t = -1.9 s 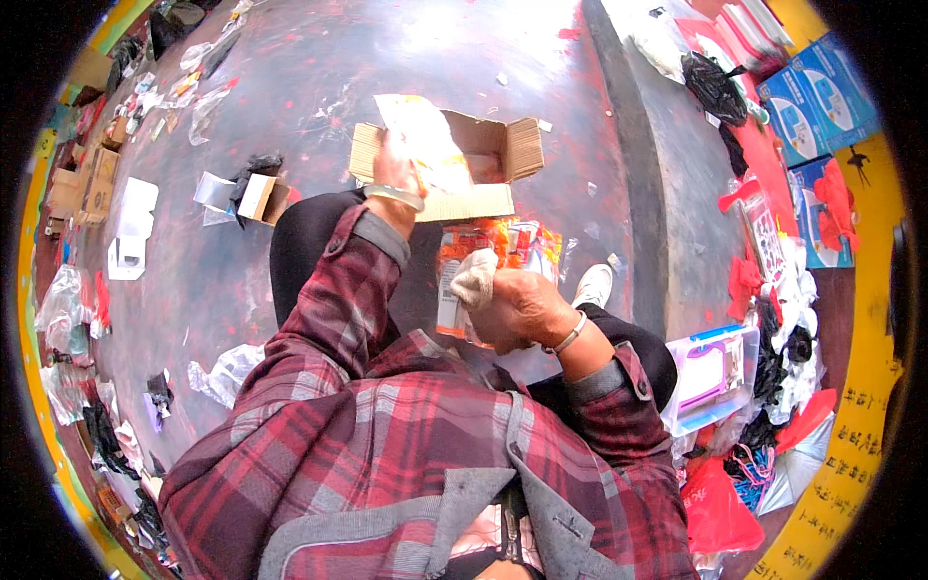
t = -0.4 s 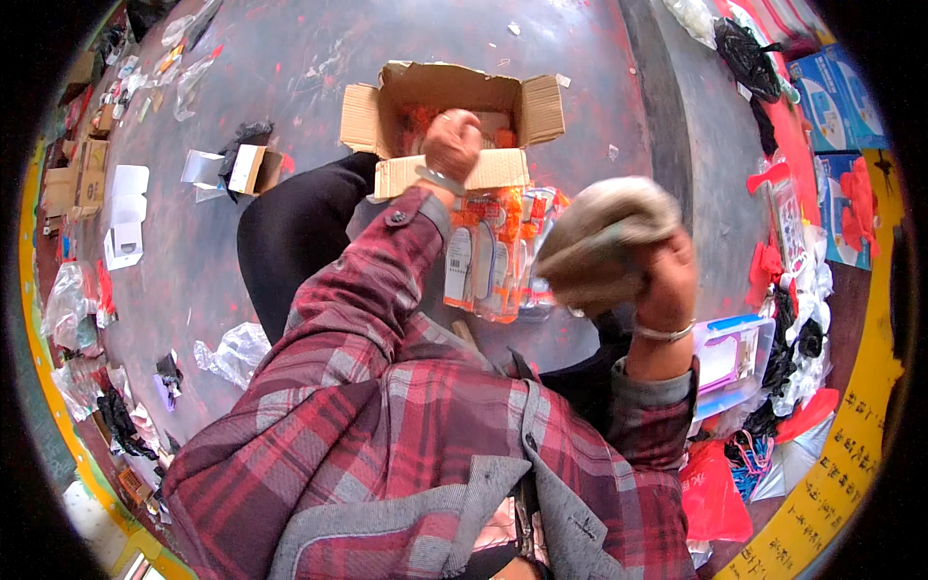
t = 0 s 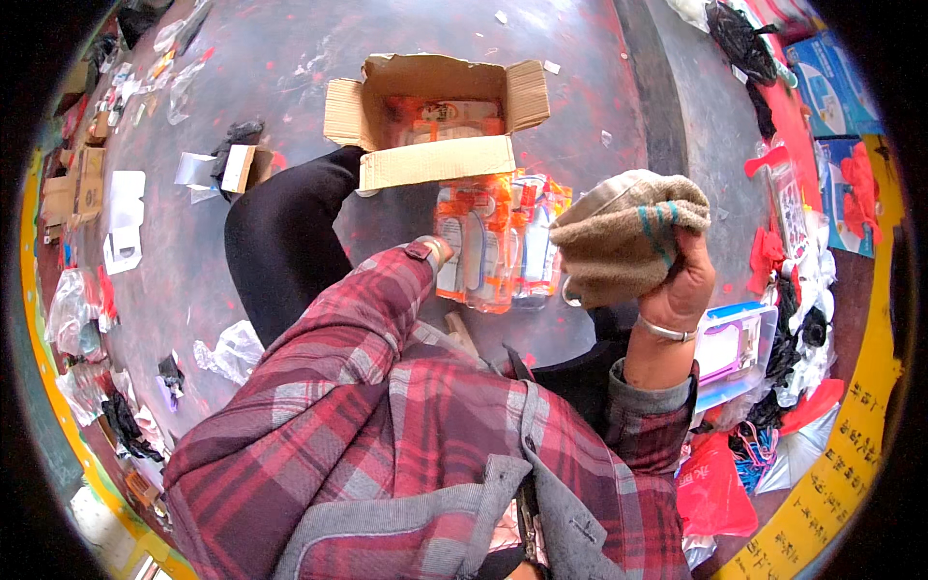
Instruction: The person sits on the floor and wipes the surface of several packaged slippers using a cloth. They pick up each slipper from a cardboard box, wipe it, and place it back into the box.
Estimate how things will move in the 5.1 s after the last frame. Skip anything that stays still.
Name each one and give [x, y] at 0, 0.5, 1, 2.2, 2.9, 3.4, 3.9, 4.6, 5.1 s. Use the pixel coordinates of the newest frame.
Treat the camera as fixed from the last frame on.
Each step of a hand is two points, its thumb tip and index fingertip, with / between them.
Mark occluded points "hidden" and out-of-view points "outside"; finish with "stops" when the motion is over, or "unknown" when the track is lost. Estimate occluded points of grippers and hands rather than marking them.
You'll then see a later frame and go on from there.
beige cloth with teal stripes: [624, 235] [612, 225] [618, 223] [597, 220] [595, 218] [644, 206] [642, 205] [484, 203] [500, 275]
orange-edged insole packet with white barcode label: [467, 249] [478, 245] [493, 235] [480, 235] [489, 241] [510, 250] [534, 294] [460, 142] [412, 106]
left hand: [440, 262]/[440, 256] [477, 249]/[471, 249] [482, 241]/[477, 239] [467, 229]/[461, 226] [466, 233]/[461, 232] [502, 226]/[507, 217] [528, 208]/[564, 215] [458, 124]/[503, 116] [358, 78]/[394, 47]
right hand: [692, 222]/[681, 193] [678, 210]/[661, 181] [681, 201]/[666, 176] [654, 193]/[645, 169] [647, 194]/[639, 170] [715, 206]/[690, 172] [689, 190]/[685, 159] [496, 227]/[469, 197] [511, 242]/[490, 218]

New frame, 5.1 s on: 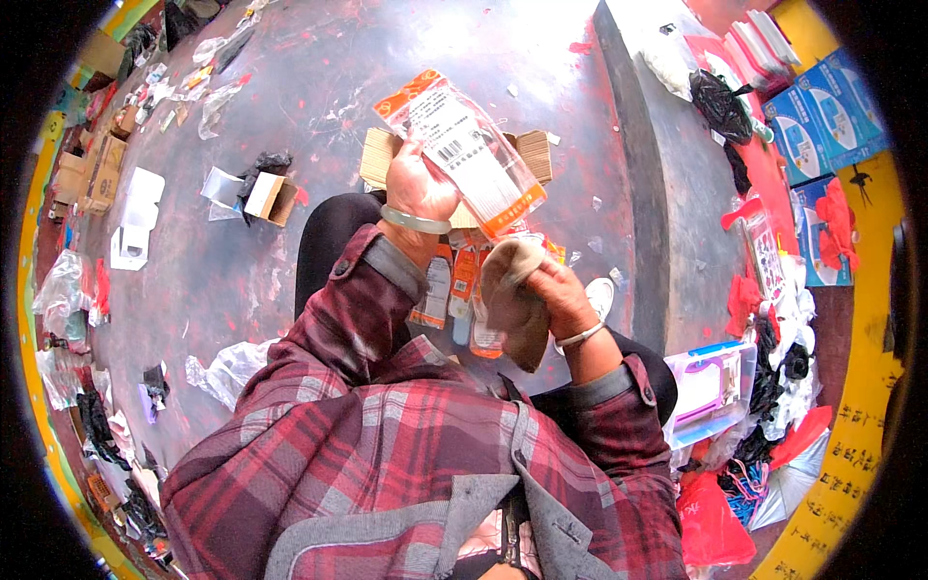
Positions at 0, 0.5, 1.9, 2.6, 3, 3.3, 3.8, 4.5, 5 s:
beige cloth with teal stripes: [510, 297] [542, 267] [612, 201] [583, 238] [573, 241] [571, 239] [608, 250] [635, 276] [646, 278]
orange-edged insole packet with white barcode label: [461, 152] [506, 160] [546, 266] [435, 177] [445, 171] [459, 170] [461, 178] stops
blue-edged insoles in red and clear packet: [523, 274] [523, 274] [523, 274] [523, 274] [523, 274] [523, 274] [523, 274] [523, 277] [571, 268]
left hand: [413, 126]/[442, 106] [463, 143]/[488, 133] [535, 232]/[566, 239] [431, 177]/[430, 168] [434, 169]/[442, 166] [475, 194]/[464, 194] [506, 182]/[513, 182] [508, 285]/[532, 276] [547, 272]/[551, 260]
right hand: [520, 269]/[504, 251] [561, 236]/[562, 221] [602, 212]/[608, 196] [597, 212]/[590, 204] [583, 227]/[575, 220] [582, 228]/[576, 220] [644, 224]/[634, 214] [684, 254]/[672, 238] [700, 255]/[683, 237]

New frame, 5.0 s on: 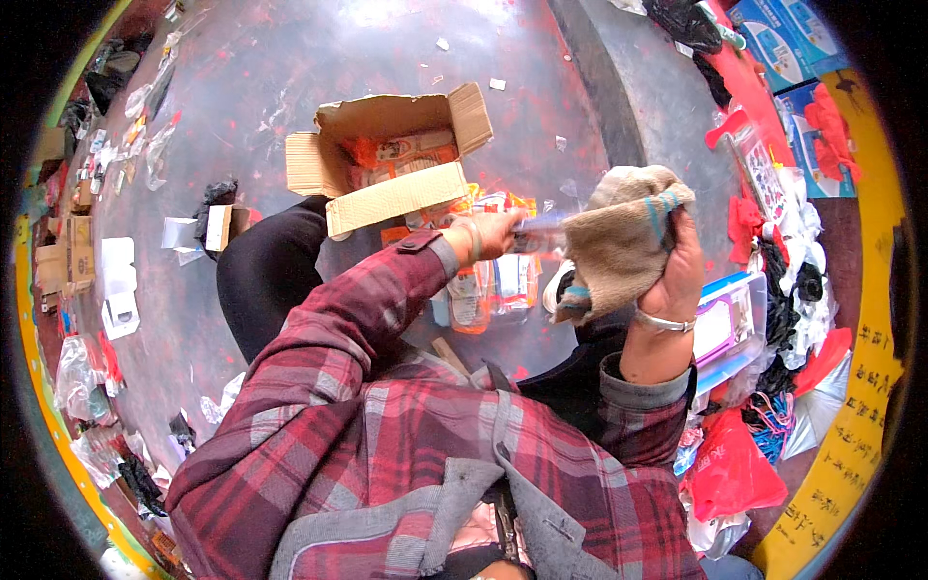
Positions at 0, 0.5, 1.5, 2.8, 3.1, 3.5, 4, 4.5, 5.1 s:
beige cloth with teal stripes: [618, 239] [642, 215] [597, 182] [433, 291] [538, 262] [518, 271] [535, 258] [521, 126] [397, 193]
blue-edged insoles in red and clear packet: [539, 228] [495, 163] [505, 226] [395, 127] [425, 140] [494, 172] [451, 189] [481, 246] [424, 148]
orange insole packet with black lettering: hidden [510, 222] [425, 306] stops
left hand: [514, 236]/[517, 222] [481, 209]/[502, 195] [502, 203]/[529, 196] [359, 102]/[395, 84] [394, 107]/[452, 102] [464, 149]/[440, 116] [446, 156]/[478, 146] [479, 170]/[521, 174] [401, 120]/[452, 118]
right hand: [683, 202]/[657, 182] [712, 198]/[688, 168] [639, 163]/[641, 132] [467, 284]/[452, 275] [536, 183]/[521, 190] [507, 204]/[508, 214] [560, 193]/[538, 175] [517, 154]/[521, 115] [441, 250]/[411, 234]

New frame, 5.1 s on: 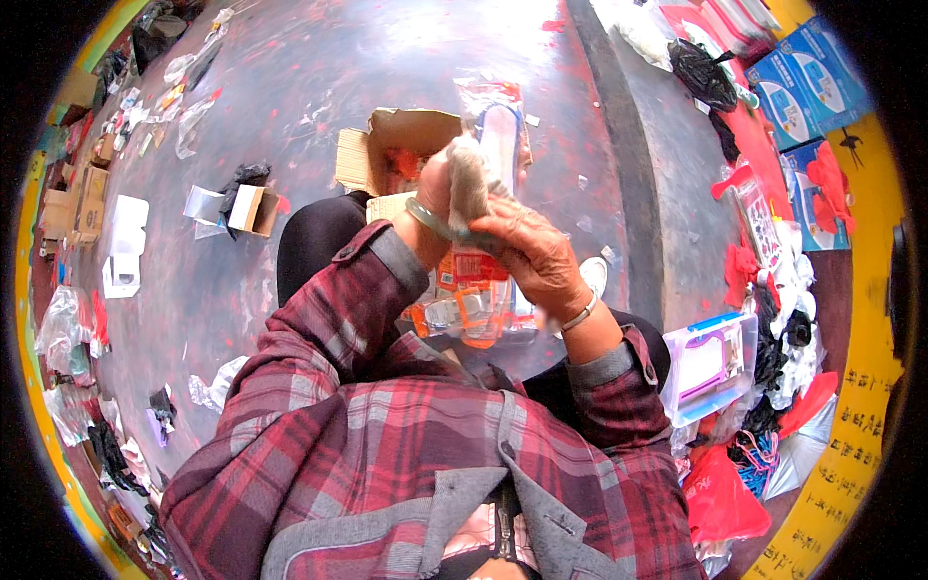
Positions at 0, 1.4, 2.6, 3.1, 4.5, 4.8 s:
beige cloth with teal stripes: [470, 188] [461, 262] [611, 238] [613, 239] [536, 170] [484, 187]
blue-edged insoles in red and clear packet: [496, 157] [440, 164] [431, 166] stops
orange insole packet with black lettering: [447, 312] [447, 312] [469, 311] [485, 294] [514, 275] [501, 261]
left hand: [472, 131]/[516, 138] [451, 172]/[452, 161] [463, 310]/[454, 295] [500, 270]/[510, 267] [503, 208]/[539, 215] [475, 179]/[512, 182]
right hand: [497, 245]/[478, 224] [496, 288]/[472, 268] [649, 225]/[645, 199] [654, 221]/[650, 195] [538, 194]/[536, 165] [493, 235]/[483, 204]

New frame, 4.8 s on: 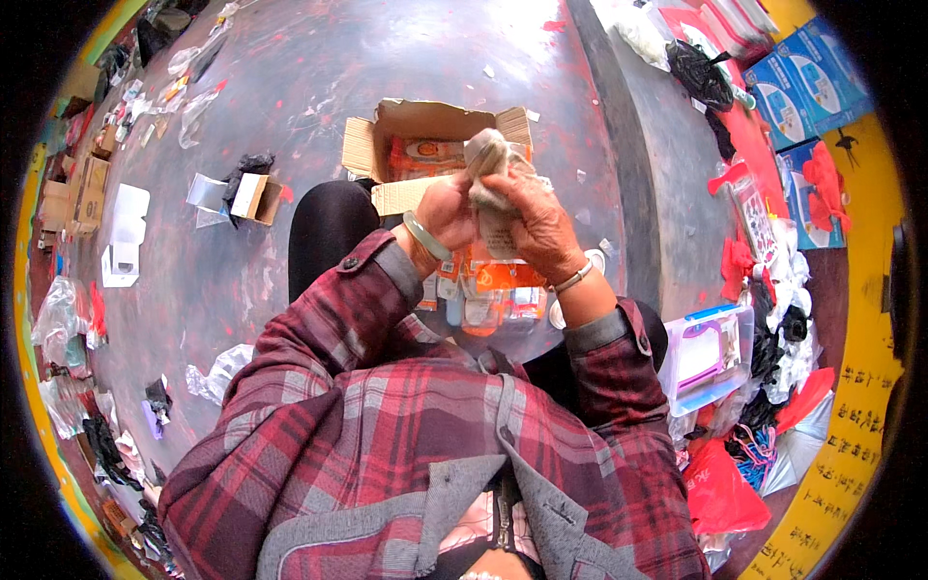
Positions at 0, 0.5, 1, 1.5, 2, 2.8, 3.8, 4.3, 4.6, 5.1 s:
beige cloth with teal stripes: [490, 167] [509, 296] [524, 250] [563, 268] [526, 165] [467, 276] [476, 241] [632, 221] [653, 229] [637, 244]
orange insole packet with black lettering: [508, 232] [442, 135] [504, 150] [462, 189] [501, 241] [364, 139] [455, 153] stops
left hand: [480, 162]/[515, 165] [391, 116]/[422, 100] [432, 125]/[456, 135] [461, 150]/[494, 153] [503, 176]/[538, 177] [337, 115]/[357, 100] [445, 165]/[449, 150] [459, 133]/[465, 129] [490, 246]/[486, 244] [488, 280]/[457, 254]
right hand: [498, 213]/[489, 182] [516, 262]/[498, 246] [530, 206]/[533, 173] [571, 207]/[558, 196] [528, 170]/[530, 146] [476, 271]/[462, 249] [497, 268]/[486, 242] [676, 213]/[661, 190] [700, 228]/[685, 210] [684, 231]/[671, 217]

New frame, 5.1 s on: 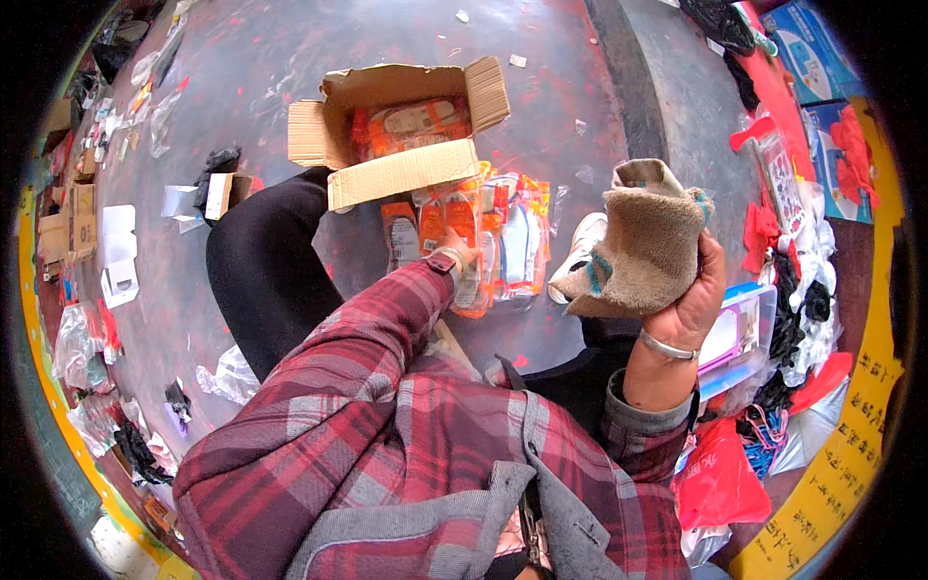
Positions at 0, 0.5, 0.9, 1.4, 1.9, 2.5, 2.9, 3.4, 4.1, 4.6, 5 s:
beige cloth with teal stripes: [641, 244] [623, 243] [601, 227] [598, 216] [502, 164] [453, 335] [457, 276] [484, 287] [511, 154] [419, 248] [414, 275]
patterned insole packet with yellow top and orange back: [464, 235] [454, 231] [457, 229] [468, 258] [462, 279] [389, 152] [407, 156] [404, 145] [475, 255] [395, 151] [347, 74]
left hand: [480, 252]/[444, 225] [452, 241]/[454, 237] [453, 243]/[466, 231] [461, 261]/[514, 231] [460, 233]/[508, 221] [363, 148]/[408, 108] [390, 135]/[429, 114] [369, 129]/[421, 95] [472, 187]/[526, 190] [366, 124]/[420, 111] [354, 91]/[356, 77]
right hand: [705, 231]/[688, 208] [687, 223]/[668, 188] [665, 198]/[649, 174] [652, 193]/[638, 154] [501, 195]/[503, 145] [456, 325]/[435, 296] [460, 243]/[465, 209] [505, 201]/[476, 205] [517, 182]/[526, 128] [446, 269]/[416, 244] [443, 293]/[414, 272]

